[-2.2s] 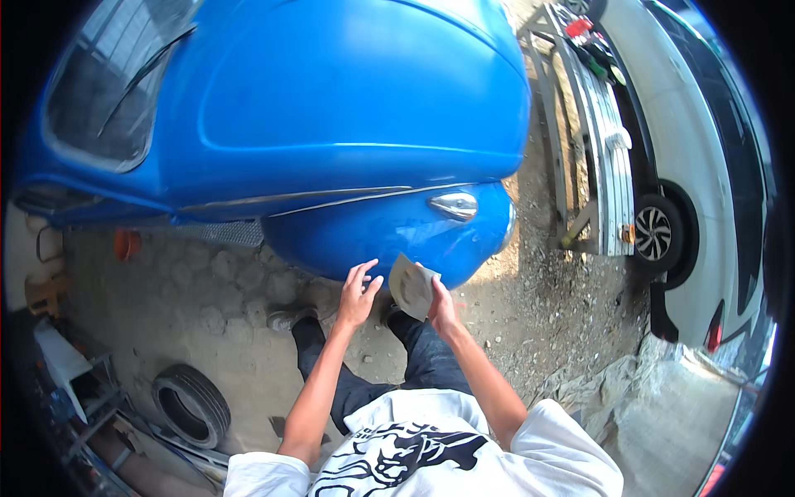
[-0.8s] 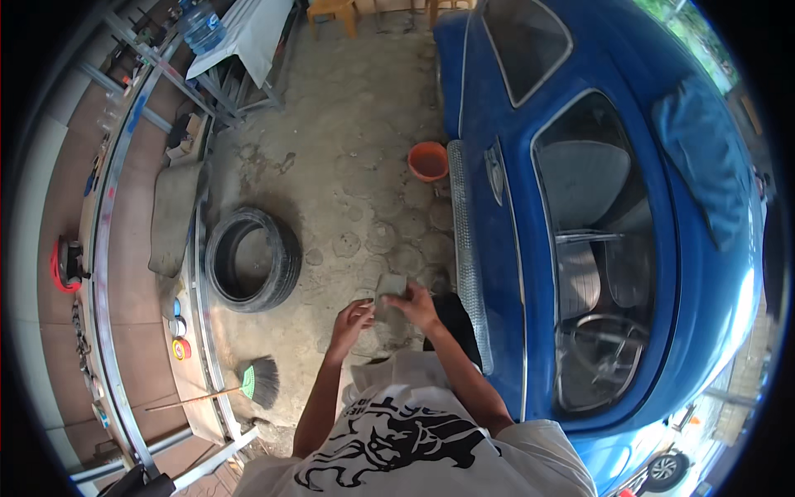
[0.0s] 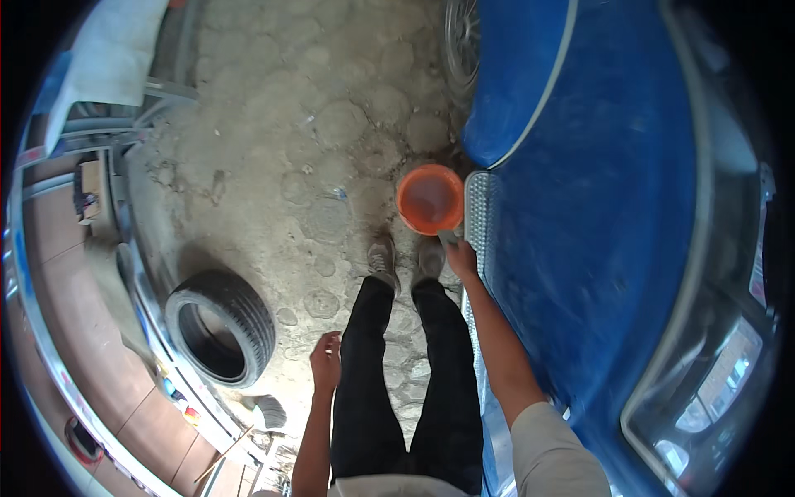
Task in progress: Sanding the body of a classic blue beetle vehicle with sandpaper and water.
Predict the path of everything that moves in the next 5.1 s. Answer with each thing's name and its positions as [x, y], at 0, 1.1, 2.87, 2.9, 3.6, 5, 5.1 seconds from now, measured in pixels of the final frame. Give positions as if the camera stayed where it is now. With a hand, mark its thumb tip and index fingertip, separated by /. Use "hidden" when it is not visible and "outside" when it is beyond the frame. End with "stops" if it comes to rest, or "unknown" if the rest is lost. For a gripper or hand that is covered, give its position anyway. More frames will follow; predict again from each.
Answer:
grey sandpaper sheet: [448, 240] [492, 232] outside outside [474, 495] outside outside
left hand: [336, 339]/[340, 335] [353, 264]/[348, 269] [468, 494]/[469, 491] stops
right hand: [447, 243]/[454, 241] [494, 218]/[489, 218] outside outside [472, 495]/[477, 495] outside outside

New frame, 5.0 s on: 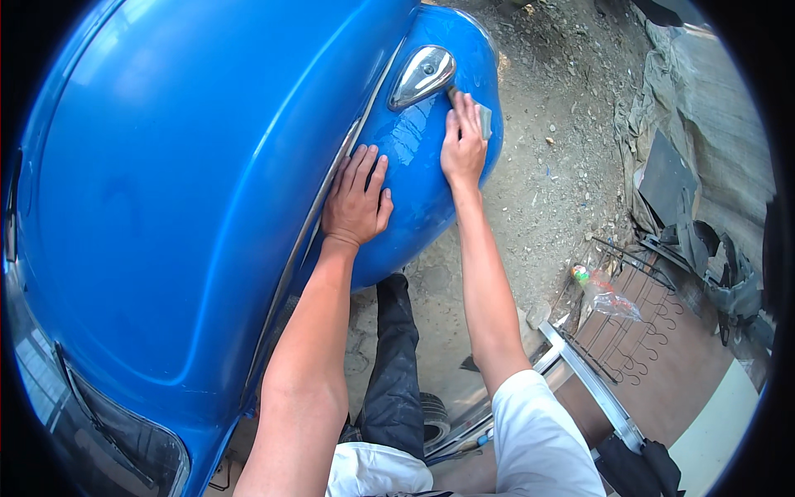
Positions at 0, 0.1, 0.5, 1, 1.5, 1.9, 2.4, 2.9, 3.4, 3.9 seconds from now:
grey sandpaper sheet: [472, 116] [453, 122] [424, 142] [411, 101] [418, 92] [399, 110] [403, 105] [417, 125] [402, 134] [406, 104]
right hand: [435, 120]/[440, 99] [424, 125]/[438, 100] [401, 147]/[417, 119] [402, 112]/[402, 93] [399, 110]/[397, 92] [398, 118]/[393, 106] [403, 113]/[402, 97] [398, 136]/[399, 116] [398, 121]/[418, 114] [385, 88]/[460, 81]

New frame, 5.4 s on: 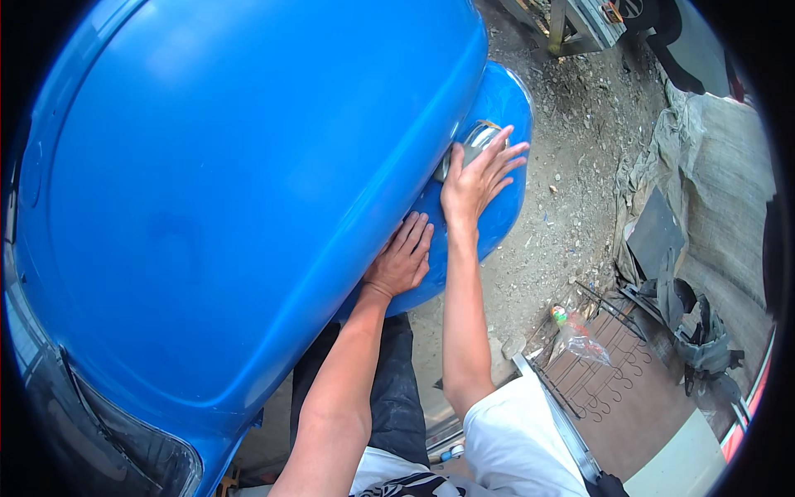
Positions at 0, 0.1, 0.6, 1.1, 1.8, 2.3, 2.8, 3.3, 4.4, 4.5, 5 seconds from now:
grey sandpaper sheet: [455, 163] [446, 180] [452, 173] [442, 184] [470, 181] [446, 178] [479, 180] [496, 154] [494, 146] [502, 148] [512, 154]
left hand: [426, 253]/[432, 224] [424, 254]/[430, 226] [421, 256]/[426, 228] [406, 268]/[414, 242] [391, 269]/[398, 242] [404, 231]/[411, 210] [470, 145]/[467, 133] [468, 151]/[466, 138] stops
right hand: [459, 145]/[515, 130] [452, 155]/[506, 139] [452, 152]/[503, 136] [425, 177]/[475, 142] [471, 171]/[503, 159] [457, 163]/[486, 152] [484, 169]/[503, 154] [500, 149]/[513, 148] [504, 143]/[509, 144] [496, 136]/[503, 134] [517, 123]/[512, 129]

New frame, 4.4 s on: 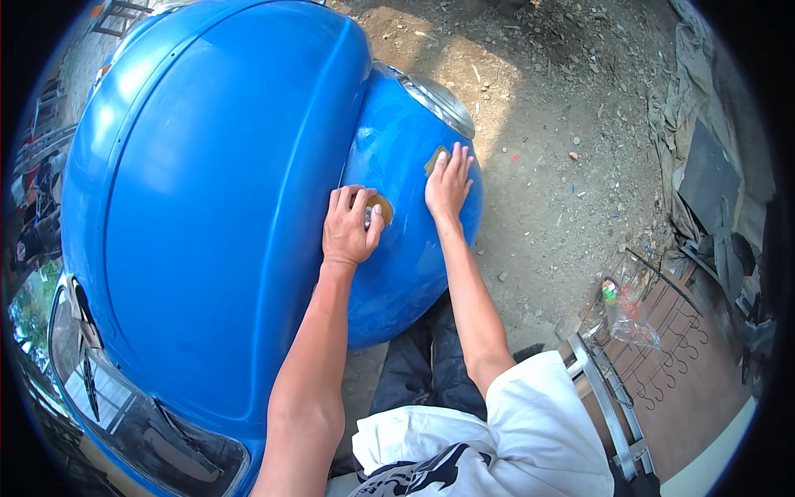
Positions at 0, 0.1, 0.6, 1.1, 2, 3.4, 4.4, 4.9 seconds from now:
grey sandpaper sheet: [439, 163] [436, 171] [440, 180] [429, 156] [383, 160] [430, 186] [425, 166] [443, 194]
right hand: [443, 159]/[460, 151] [422, 164]/[437, 151] [429, 147]/[439, 146] [420, 155]/[429, 127] [380, 155]/[384, 125] [421, 178]/[446, 158] [423, 163]/[440, 140] [444, 171]/[462, 157]

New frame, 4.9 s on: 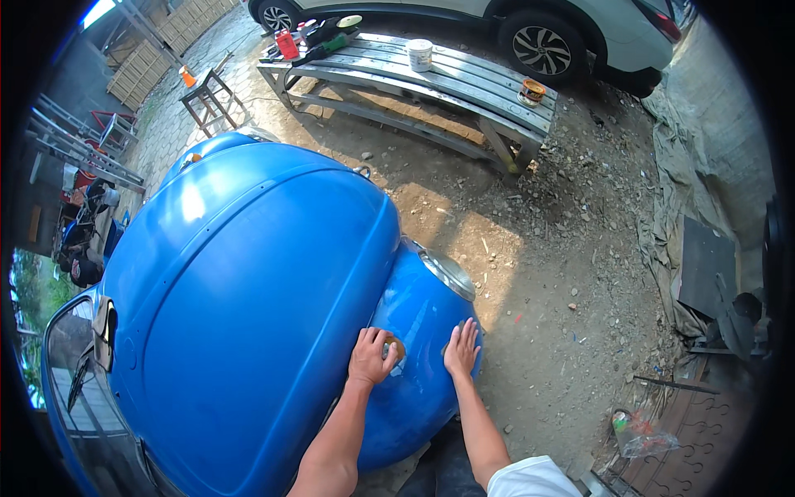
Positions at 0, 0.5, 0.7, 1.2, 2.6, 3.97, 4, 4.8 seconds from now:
grey sandpaper sheet: [452, 348] [456, 329] [458, 335] [436, 281] [424, 300] [415, 317] [419, 329] [417, 331]
left hand: [395, 344]/[392, 336] [396, 344]/[394, 336] [396, 345]/[393, 336] [407, 341]/[401, 334] [409, 336]/[407, 333] [391, 368]/[383, 353] [392, 369]/[383, 354] [392, 357]/[387, 346]
right hand: [454, 328]/[470, 318] [452, 323]/[471, 316] [445, 328]/[466, 318] [426, 292]/[434, 272] [417, 307]/[419, 281] [406, 317]/[402, 292] [410, 324]/[405, 299] [414, 333]/[406, 306]

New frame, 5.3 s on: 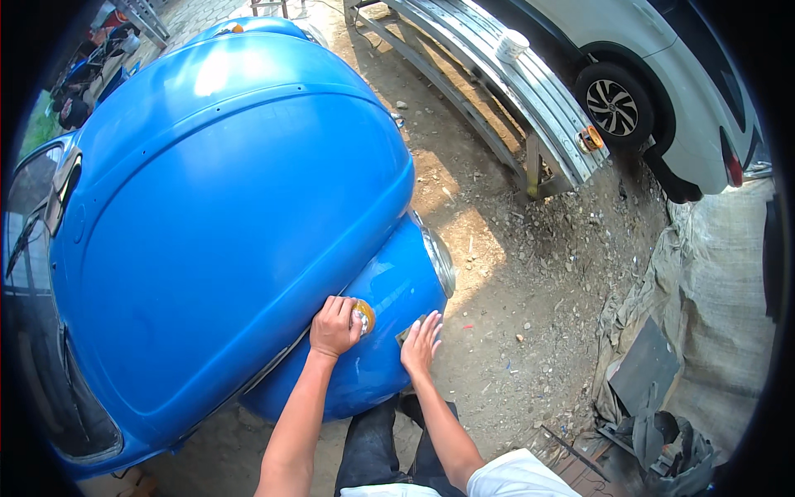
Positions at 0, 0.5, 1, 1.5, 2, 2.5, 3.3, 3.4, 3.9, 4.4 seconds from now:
grey sandpaper sheet: [412, 332] [410, 331] [400, 339] [387, 362] [421, 349] [379, 362] [378, 371] [406, 365] [403, 347] [388, 362]
left hand: [354, 313]/[354, 302] [348, 305]/[349, 296] [345, 297]/[348, 290] [343, 297]/[346, 288] [354, 298]/[357, 291] stops
right hand: [411, 322]/[431, 310] [417, 317]/[433, 319] [397, 326]/[423, 326] [384, 345]/[413, 344] [409, 331]/[437, 340] [360, 349]/[403, 341] [357, 356]/[401, 349] [390, 349]/[423, 351] [392, 332]/[422, 330] [369, 346]/[402, 333]

